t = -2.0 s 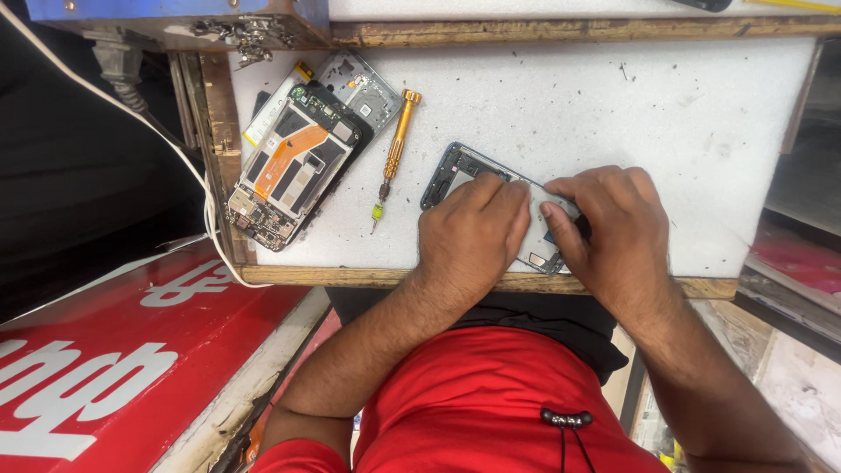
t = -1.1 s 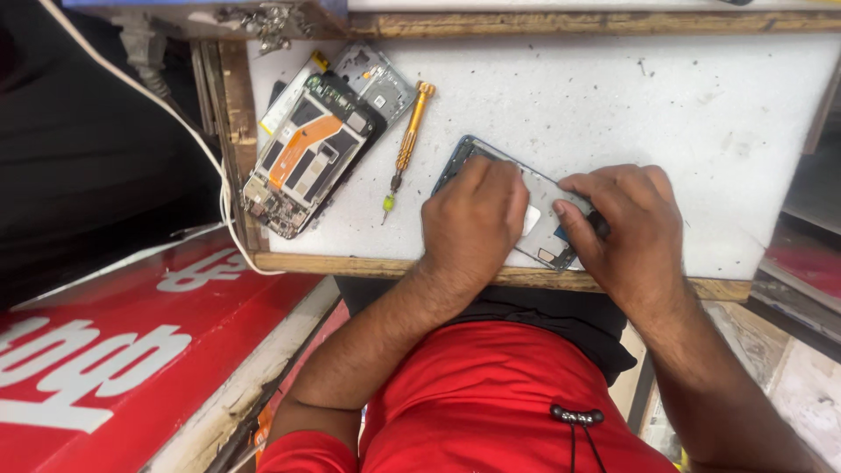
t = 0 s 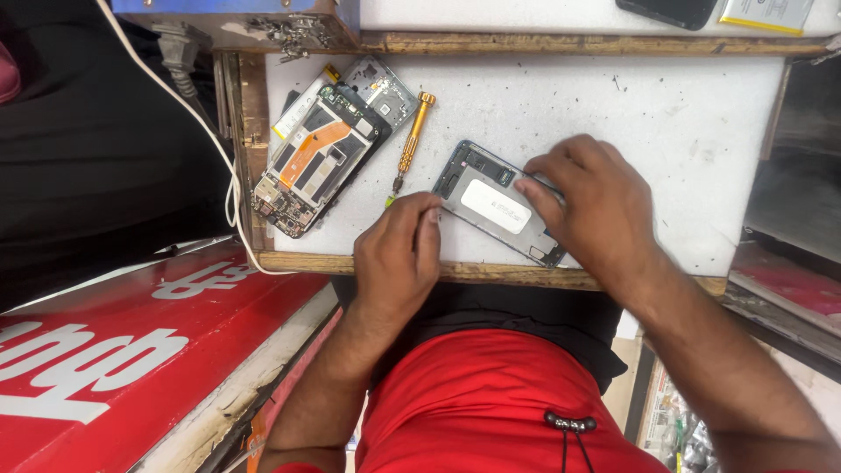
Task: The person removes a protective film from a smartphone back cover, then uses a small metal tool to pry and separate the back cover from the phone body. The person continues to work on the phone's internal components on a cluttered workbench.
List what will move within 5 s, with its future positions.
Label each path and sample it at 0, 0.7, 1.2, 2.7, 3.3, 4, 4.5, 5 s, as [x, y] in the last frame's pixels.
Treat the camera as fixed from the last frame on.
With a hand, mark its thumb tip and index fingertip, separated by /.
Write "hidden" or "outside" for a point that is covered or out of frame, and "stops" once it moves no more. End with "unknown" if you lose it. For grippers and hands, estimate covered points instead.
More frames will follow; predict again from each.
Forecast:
grey phone frame with white label: [506, 205] [499, 201] [503, 203] [554, 166] [551, 171] [552, 170] [547, 169] [545, 173]
left hand: [433, 210]/[434, 196] [427, 230]/[427, 224] [456, 241]/[444, 240] [570, 132]/[568, 114] [603, 144]/[606, 128] [609, 154]/[615, 138] [611, 162]/[618, 147] [614, 186]/[627, 170]
right hand: [526, 187]/[536, 171] [552, 156]/[538, 136] [480, 146]/[485, 142] [573, 179]/[586, 143] [576, 186]/[587, 148] [576, 187]/[586, 155] [574, 180]/[581, 145] [578, 184]/[582, 160]

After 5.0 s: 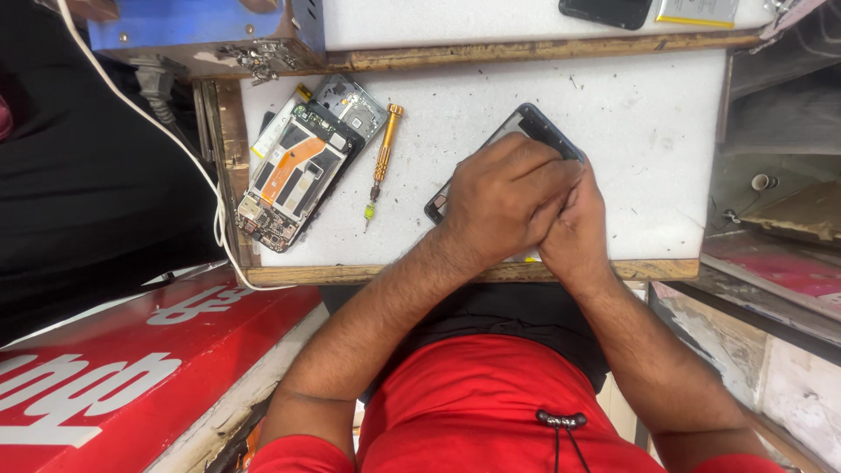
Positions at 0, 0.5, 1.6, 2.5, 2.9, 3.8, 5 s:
grey phone frame with white label: [506, 176] [508, 175] [503, 180] [505, 179] [504, 177] [505, 179] [519, 198]
left hand: [566, 184]/[574, 167] [569, 170]/[570, 154] [563, 180]/[565, 162] [523, 131]/[522, 127] [562, 169]/[559, 157] [531, 138]/[528, 132] [500, 191]/[502, 182]
right hand: [539, 184]/[542, 161] [543, 181]/[543, 160] [540, 183]/[537, 162] [529, 194]/[544, 153] [535, 188]/[544, 163] [528, 193]/[541, 158] [580, 196]/[576, 159]

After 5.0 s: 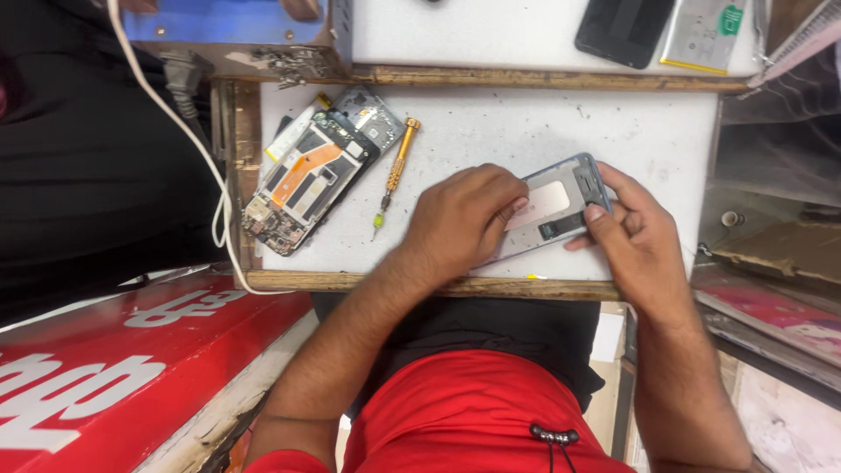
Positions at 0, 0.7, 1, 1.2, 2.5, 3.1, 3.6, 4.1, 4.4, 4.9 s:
grey phone frame with white label: [532, 210] [507, 217] [506, 213] [507, 212] [498, 190] [498, 186] [496, 188] stops
left hand: [515, 203]/[517, 194] [500, 288]/[501, 277] [498, 267]/[514, 245] [503, 261]/[511, 245] [511, 276]/[511, 267] [553, 212]/[551, 201] [559, 211]/[556, 201] [564, 207]/[558, 201] [564, 204]/[553, 198] [535, 190]/[525, 191]
right hand: [587, 211]/[583, 176] [583, 217]/[590, 208] [585, 216]/[606, 223] [579, 214]/[603, 220] [533, 269]/[542, 268] [508, 289]/[519, 254] [504, 291]/[517, 260] [503, 295]/[519, 263] [501, 298]/[518, 264] [502, 303]/[518, 254]

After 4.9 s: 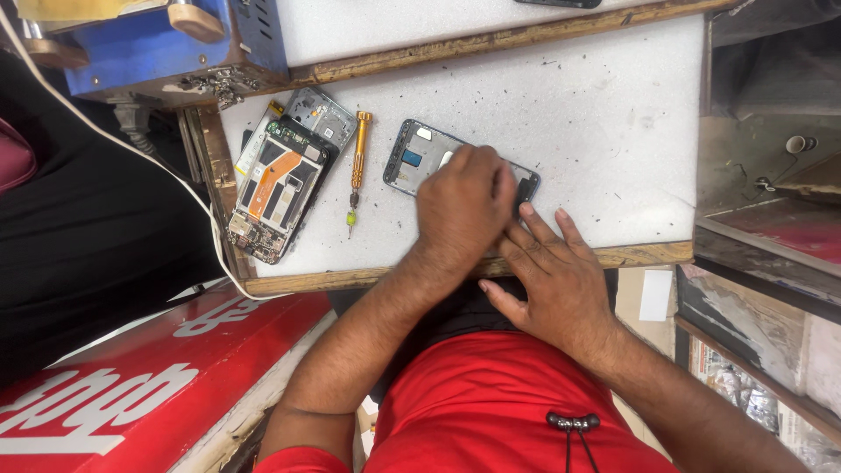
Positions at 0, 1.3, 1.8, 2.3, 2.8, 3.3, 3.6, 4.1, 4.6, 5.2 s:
grey phone frame with white label: [461, 176] [453, 171] [451, 171] [457, 173] [462, 173] [461, 173] [448, 171] [430, 173] [440, 154] [439, 155]
left hand: [503, 165]/[492, 168] [397, 130]/[388, 118] [399, 121]/[392, 115] [408, 125]/[402, 117] [413, 123]/[409, 115] [413, 122]/[409, 113] [386, 153]/[385, 138] [391, 148]/[388, 131] [452, 105]/[441, 87] [457, 102]/[445, 83]
right hand: [486, 287]/[498, 235] [491, 247]/[530, 176] [486, 246]/[528, 180] [489, 249]/[531, 180] [492, 249]/[534, 181] [493, 251]/[533, 184] [484, 247]/[519, 170] [437, 158]/[444, 123] [467, 145]/[460, 101] [456, 142]/[461, 109]

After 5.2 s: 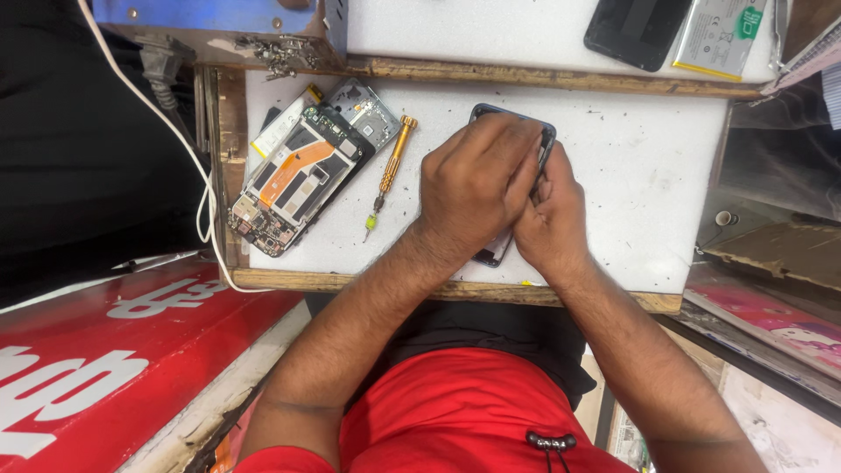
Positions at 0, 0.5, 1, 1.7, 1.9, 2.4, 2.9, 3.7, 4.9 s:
grey phone frame with white label: [501, 184] [495, 185] [497, 185] [496, 184] [499, 182] [498, 209] [493, 216] [508, 218] [508, 220]
left hand: [538, 140]/[536, 121] [535, 144]/[534, 126] [537, 146]/[536, 130] [532, 150]/[534, 134] [529, 152]/[534, 131] [456, 183]/[454, 173] [451, 208]/[447, 198] [555, 229]/[553, 221] [528, 201]/[521, 202]
right hand: [510, 173]/[518, 142] [505, 176]/[515, 140] [507, 177]/[514, 145] [509, 176]/[513, 143] [508, 174]/[511, 145] [506, 179]/[491, 157] [469, 165]/[483, 156] [535, 302]/[540, 268] [526, 302]/[533, 268]

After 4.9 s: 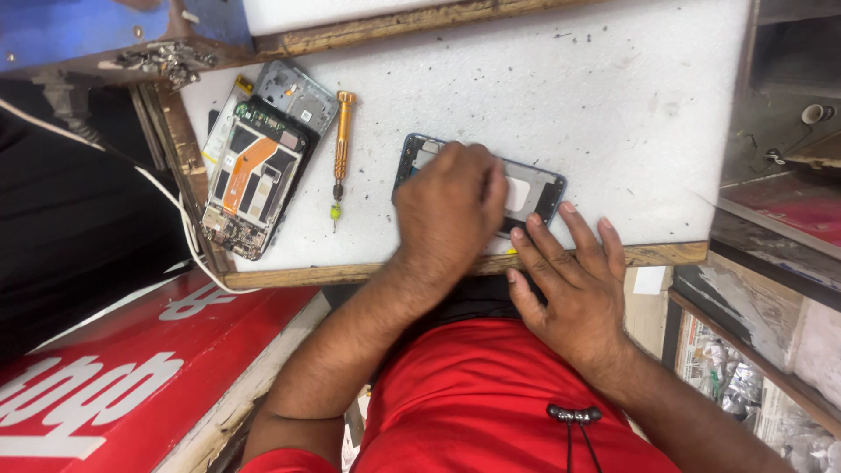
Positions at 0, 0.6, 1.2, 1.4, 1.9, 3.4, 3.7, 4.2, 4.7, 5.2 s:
grey phone frame with white label: [480, 188] [476, 186] [484, 186] [481, 183] [446, 188] [451, 178] stops
left hand: [496, 165]/[488, 166] [459, 157]/[454, 160] [451, 142]/[446, 147] [436, 139]/[433, 145] [456, 232]/[453, 223] [443, 205]/[435, 196] stops
right hand: [513, 273]/[516, 237] [510, 275]/[514, 237] [514, 276]/[515, 238] [511, 275]/[513, 237] [503, 191]/[496, 172] [431, 131]/[415, 104] [428, 128]/[418, 107] [429, 131]/[417, 108] [419, 124]/[413, 104] [426, 123]/[418, 103]

